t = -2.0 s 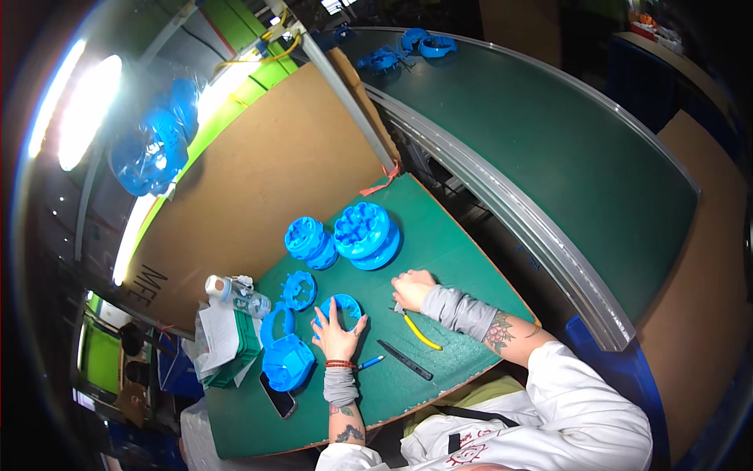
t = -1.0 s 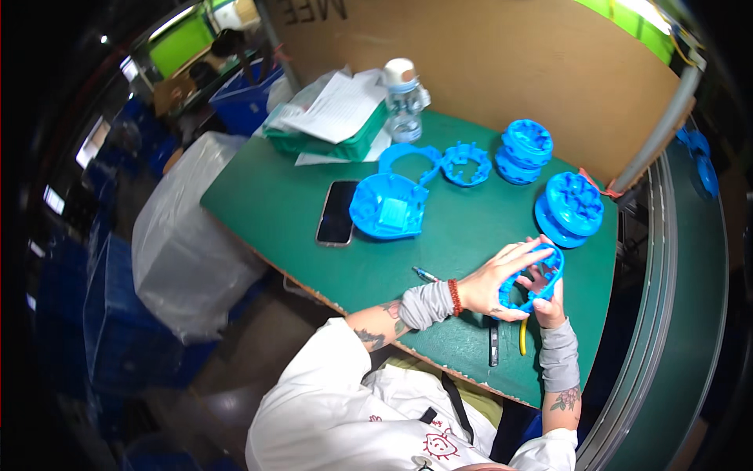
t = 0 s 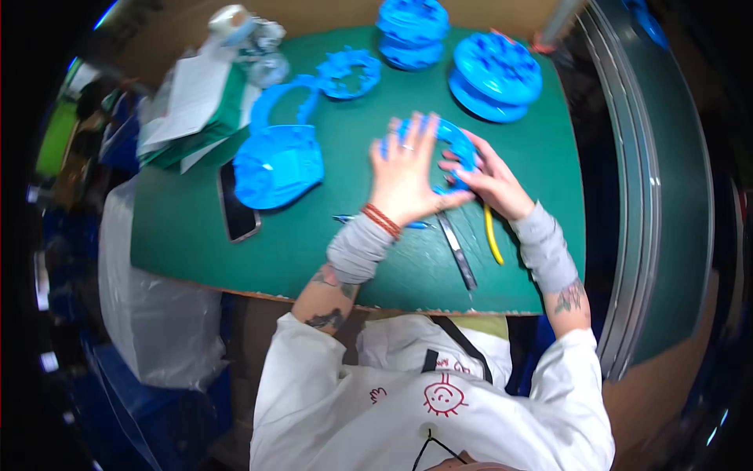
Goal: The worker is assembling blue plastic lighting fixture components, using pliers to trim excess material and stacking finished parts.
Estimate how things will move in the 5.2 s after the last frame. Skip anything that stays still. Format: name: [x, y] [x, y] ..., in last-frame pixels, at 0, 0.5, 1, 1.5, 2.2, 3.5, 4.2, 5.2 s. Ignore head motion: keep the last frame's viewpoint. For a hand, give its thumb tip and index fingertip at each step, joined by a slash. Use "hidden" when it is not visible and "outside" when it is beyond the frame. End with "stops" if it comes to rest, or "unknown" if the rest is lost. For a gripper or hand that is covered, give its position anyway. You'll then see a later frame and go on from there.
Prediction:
large flat blue ring: [431, 155] [394, 133] stops
black utility knife: [456, 250] [456, 250] [476, 211] [524, 151] [483, 214] stops
left hand: [462, 194]/[432, 117] [438, 161]/[396, 106] stops
right hand: [462, 174]/[458, 133] [474, 184]/[495, 186] [466, 200]/[480, 194] [526, 164]/[488, 137] [442, 218]/[452, 212] stops

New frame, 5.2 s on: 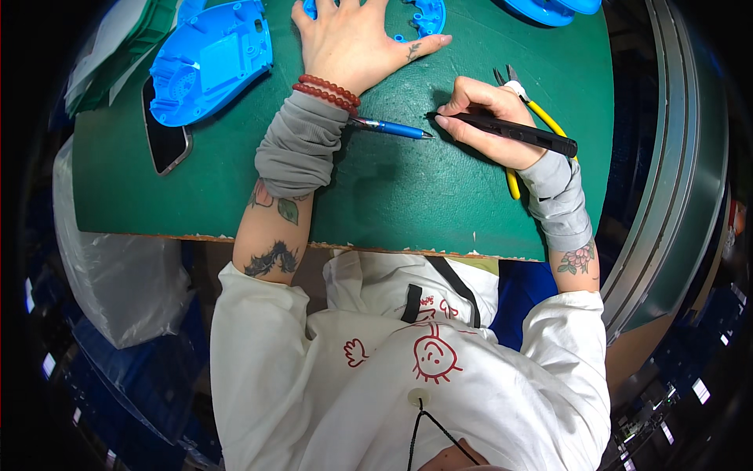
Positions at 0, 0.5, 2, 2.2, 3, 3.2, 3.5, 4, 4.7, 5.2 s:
black utility knife: [508, 130] [508, 129] [508, 129] [511, 123] [545, 96] [534, 90] stops
right hand: [446, 122]/[464, 116] [447, 123]/[462, 118] [447, 123]/[462, 118] [445, 115]/[462, 113] [500, 98]/[513, 90] [494, 80]/[506, 90] [487, 84]/[503, 95] [496, 78]/[509, 89] [493, 96]/[499, 92] [494, 88]/[511, 95]

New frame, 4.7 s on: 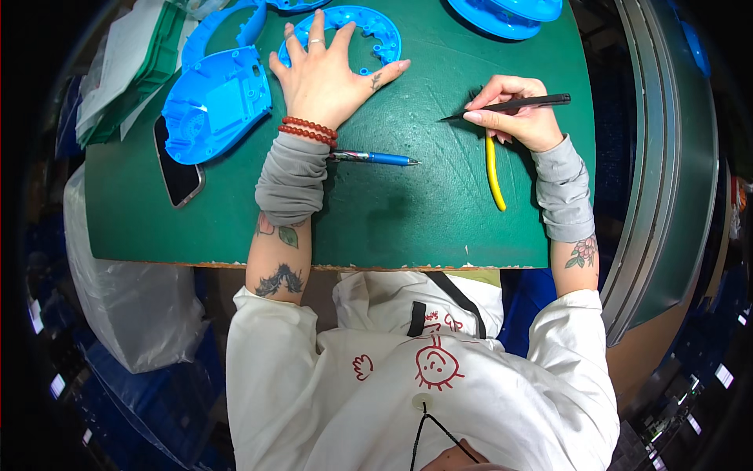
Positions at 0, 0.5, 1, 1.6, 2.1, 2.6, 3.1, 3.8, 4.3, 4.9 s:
black utility knife: [508, 106] [507, 103] [510, 101] [526, 94] [527, 93] [549, 91] [546, 90] [571, 82] [548, 81] [546, 85]
right hand: [469, 116]/[475, 112] [469, 109]/[486, 113] [469, 108]/[489, 113] [489, 96]/[509, 103] [487, 92]/[507, 103] [506, 79]/[524, 93] [504, 81]/[516, 94] [535, 61]/[529, 52] [513, 64]/[525, 65] [512, 68]/[529, 68]

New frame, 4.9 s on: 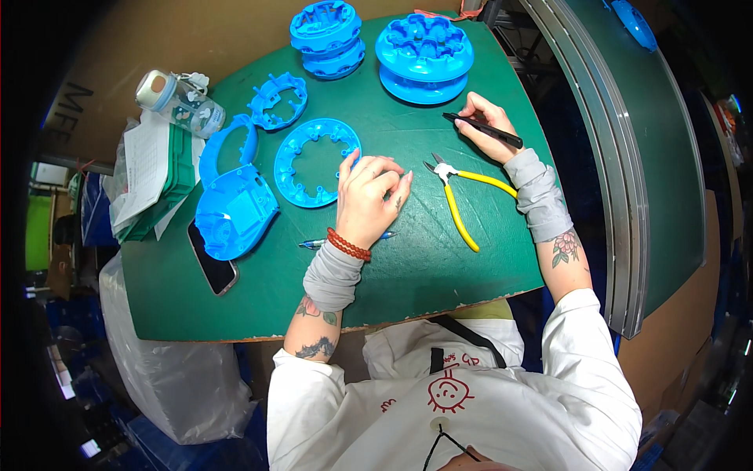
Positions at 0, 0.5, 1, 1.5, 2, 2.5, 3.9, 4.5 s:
black utility knife: [485, 128] [485, 130] [454, 135] [439, 128] stops
small blue ring with posts: [278, 101] [278, 101] [278, 101] [278, 101] [278, 101] [302, 94] [312, 91] [344, 99]
small blue ring with posts: hidden hidden hidden outside outside outside [436, 17] [401, 87]
right hand: [458, 123]/[471, 118] [459, 125]/[470, 120] [480, 123]/[477, 121] outside [604, 12]/outside [604, 3]/[619, 4] [452, 172]/[517, 51] [422, 181]/[473, 106]

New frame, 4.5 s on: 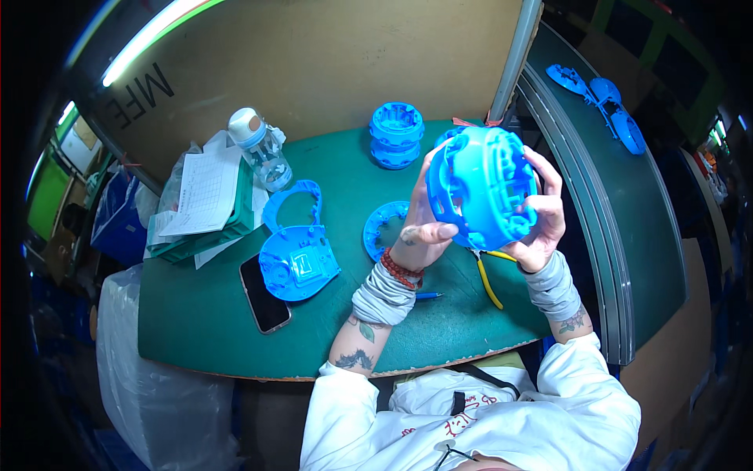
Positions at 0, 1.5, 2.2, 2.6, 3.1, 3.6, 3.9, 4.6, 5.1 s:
small blue ring with posts: [456, 188] [428, 100] [402, 114] [396, 111] stops
small blue ring with posts: [497, 188] [440, 90] [399, 97] stops
curved blue open frame: [292, 206] [292, 206] [292, 206] [292, 206] [292, 206] [292, 206] [292, 206] [335, 260] [382, 223]
curved blue open frame: [627, 132] [627, 132] [627, 132] [627, 132] [627, 132] [622, 153] [651, 138] [418, 227] [443, 188]
left hand: [452, 232]/[447, 145] [423, 137]/[374, 108] [417, 139]/[377, 114] [410, 140]/[373, 115] [403, 140]/[352, 111] [384, 300]/[361, 271] [262, 228]/[246, 229] [343, 209]/[357, 192] [339, 223]/[367, 197]
right hand: [492, 240]/[524, 200] [439, 97]/[425, 69] [409, 116]/[388, 78] [413, 117]/[378, 82] [582, 126]/[592, 99] [616, 169]/[625, 159] [637, 150]/[640, 143] [505, 255]/[507, 255] [465, 292]/[477, 282]

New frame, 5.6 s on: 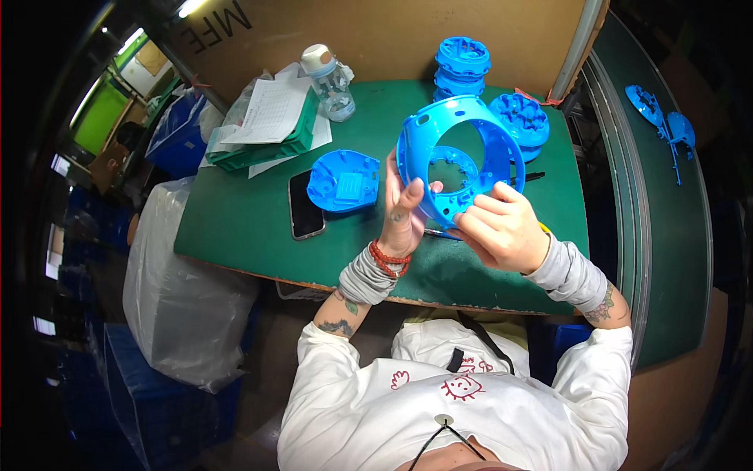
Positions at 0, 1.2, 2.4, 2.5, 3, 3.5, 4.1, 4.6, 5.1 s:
yellow-handled cutting pliers: [542, 228] [542, 228] [542, 228] [542, 228] [542, 228] [542, 228] [562, 227] [514, 229] [507, 228]
curved blue open frame: [447, 168] [244, 212] stops
curved blue open frame: [462, 159] [240, 208] stops
blue plastic sprue: [672, 146] [685, 158] hidden hidden hidden hidden hidden hidden hidden
blue bowl-shaped housing shell: [680, 130] [680, 130] [686, 148] [683, 141] [543, 108] [436, 104] [488, 177] [507, 202] [507, 205]
left hand: [408, 178]/[408, 140] [211, 174]/[214, 177] [184, 193]/[174, 196] [157, 245]/[151, 246] [408, 162]/[478, 137] [379, 115]/[416, 89] [430, 201]/[460, 153] [455, 214]/[492, 144] [470, 242]/[493, 145]
right hand: [462, 232]/[470, 228] [699, 199]/[702, 191] [698, 156]/[694, 150] [691, 144]/[687, 142] [573, 175]/[565, 150] [539, 185]/[541, 176] [557, 254]/[568, 232] [519, 269]/[541, 229] [513, 272]/[529, 230]

